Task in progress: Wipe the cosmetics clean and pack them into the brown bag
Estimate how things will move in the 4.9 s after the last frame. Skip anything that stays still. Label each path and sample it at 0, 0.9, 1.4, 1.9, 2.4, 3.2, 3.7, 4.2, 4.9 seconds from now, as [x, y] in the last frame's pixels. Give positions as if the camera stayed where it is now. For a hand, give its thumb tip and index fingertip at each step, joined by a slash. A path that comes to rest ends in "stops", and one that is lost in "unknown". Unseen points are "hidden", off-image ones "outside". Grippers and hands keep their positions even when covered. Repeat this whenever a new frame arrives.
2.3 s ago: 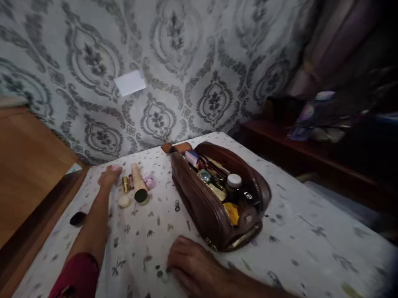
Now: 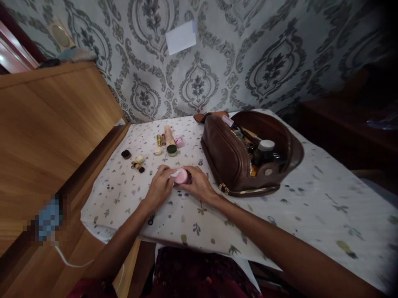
pink cosmetic jar: [182, 176] [183, 176] [177, 181] [177, 180] [177, 182] [180, 181] [180, 179] [179, 186] [178, 185]
white wipe: [175, 175] [175, 176] [167, 184] [166, 180] [169, 183] stops
left hand: [172, 176]/[178, 171] [169, 180]/[176, 169] [180, 187]/[177, 173] [172, 180]/[173, 172] [182, 193]/[172, 170] [173, 183]/[175, 173] [168, 187]/[171, 169] [171, 179]/[178, 170] [183, 195]/[178, 167]
right hand: [179, 184]/[179, 170] [178, 187]/[177, 172] [178, 191]/[176, 174] [179, 191]/[175, 169] [178, 188]/[177, 174] [177, 192]/[178, 178] [179, 185]/[183, 178] [177, 196]/[179, 180] [178, 195]/[178, 176]

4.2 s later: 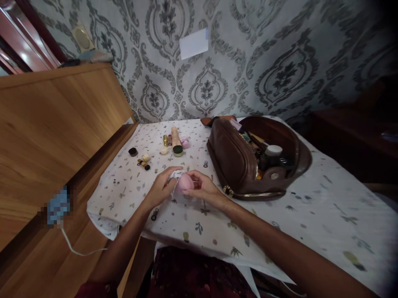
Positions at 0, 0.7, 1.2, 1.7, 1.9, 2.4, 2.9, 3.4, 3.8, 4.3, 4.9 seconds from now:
pink cosmetic jar: [185, 184] [184, 183] [186, 181] [188, 185] [188, 184] [186, 181] [192, 171] [185, 177] [192, 176] [191, 188] [267, 165]
white wipe: [176, 176] [177, 179] [176, 179] [184, 179] [189, 182] [175, 172] [178, 183] [173, 175] [183, 179] [187, 183] [207, 169]
left hand: [178, 177]/[184, 168] [188, 192]/[184, 165] [183, 182]/[183, 167] [182, 186]/[188, 176] [184, 192]/[194, 183] [176, 172]/[179, 167] [179, 184]/[183, 177] [174, 177]/[177, 168] [180, 186]/[185, 176] [181, 187]/[188, 179] [208, 170]/[209, 166]
right hand: [182, 194]/[185, 178] [184, 193]/[184, 175] [183, 191]/[185, 177] [185, 192]/[184, 171] [187, 190]/[185, 172] [187, 190]/[185, 175] [191, 178]/[191, 168] [185, 189]/[185, 170] [185, 185]/[192, 175] [184, 194]/[185, 180] [266, 180]/[265, 150]

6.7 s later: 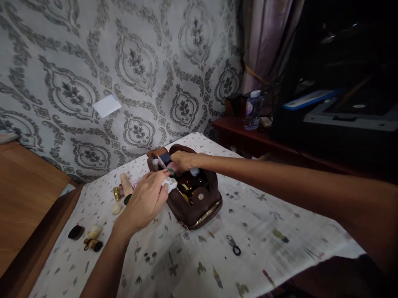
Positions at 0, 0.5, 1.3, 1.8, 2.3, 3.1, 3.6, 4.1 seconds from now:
green jar with dark lid: [127, 199] [127, 199] [127, 199] hidden hidden [156, 228] [158, 235] [155, 230]
white wipe: [170, 184] [145, 209] [122, 229] [129, 222] [136, 215] [138, 231] [144, 238] [139, 240]
left hand: [165, 183]/[171, 179] [144, 209]/[147, 205] [123, 230]/[126, 230] [134, 199]/[134, 194] [139, 213]/[140, 205] [139, 229]/[142, 226] [144, 237]/[148, 233] [140, 232]/[140, 241]
right hand: [179, 174]/[177, 168] [185, 177]/[179, 179] [163, 251]/[151, 259] [152, 245]/[146, 249] [158, 238]/[148, 224] [153, 245]/[146, 227] [155, 245]/[149, 239] [149, 248]/[147, 230]

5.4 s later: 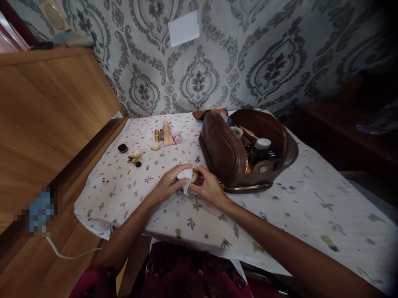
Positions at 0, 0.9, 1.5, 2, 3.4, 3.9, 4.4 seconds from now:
green jar with dark lid: [193, 176] [190, 173] [188, 174] [188, 173] [190, 172] [276, 119] [254, 136]
white wipe: [185, 178] [180, 173] [179, 172] [180, 172] [178, 181] [179, 175] [183, 179]
left hand: [189, 178]/[193, 167] [182, 171]/[184, 169] [179, 171]/[184, 164] [180, 171]/[185, 163] [188, 179]/[190, 171] [186, 174]/[188, 164] [188, 176]/[191, 167]
right hand: [187, 183]/[191, 175] [189, 175]/[188, 167] [192, 174]/[187, 166] [192, 172]/[185, 165] [191, 179]/[187, 166] [265, 137]/[270, 111] [254, 143]/[253, 131]

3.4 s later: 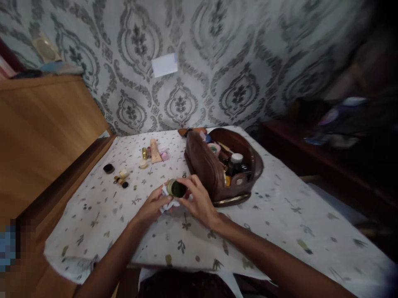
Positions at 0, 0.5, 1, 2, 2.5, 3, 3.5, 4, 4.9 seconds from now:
green jar with dark lid: [177, 189] [241, 140] [230, 152] [224, 157] [222, 156] hidden hidden hidden hidden
white wipe: [165, 199] [166, 193] [171, 197] [177, 200] [176, 199] [175, 201] [175, 199] [176, 199] [177, 202]
left hand: [175, 196]/[177, 187] [172, 192]/[174, 180] [175, 193]/[177, 183] [181, 195]/[183, 188] [180, 196]/[182, 189] [180, 197]/[182, 190] [180, 196]/[181, 189] [180, 194]/[181, 188] [181, 199]/[184, 191]
right hand: [177, 196]/[174, 183] [232, 156]/[233, 135] [229, 159]/[227, 148] [229, 162]/[221, 148] [226, 161]/[219, 149] [217, 155]/[216, 146] [213, 152]/[206, 143] [206, 148]/[199, 138] [205, 151]/[199, 147]

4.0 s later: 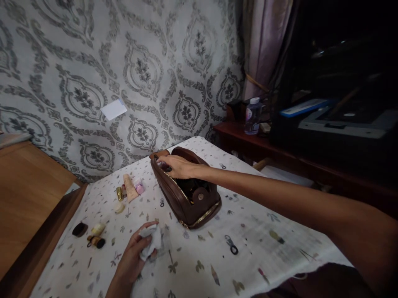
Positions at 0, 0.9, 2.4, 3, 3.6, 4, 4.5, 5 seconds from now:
white wipe: [151, 241] [152, 245] [153, 248] [151, 245] [152, 245] [152, 246] [150, 240] [138, 243]
left hand: [153, 234]/[156, 223] [153, 240]/[159, 227] [154, 245]/[159, 230] [154, 239]/[158, 228] [153, 241]/[159, 230] [154, 241]/[160, 231] [150, 236]/[155, 226] [136, 225]/[141, 235]
right hand: [165, 175]/[157, 166] [165, 178]/[159, 175] [165, 165]/[160, 164] unknown

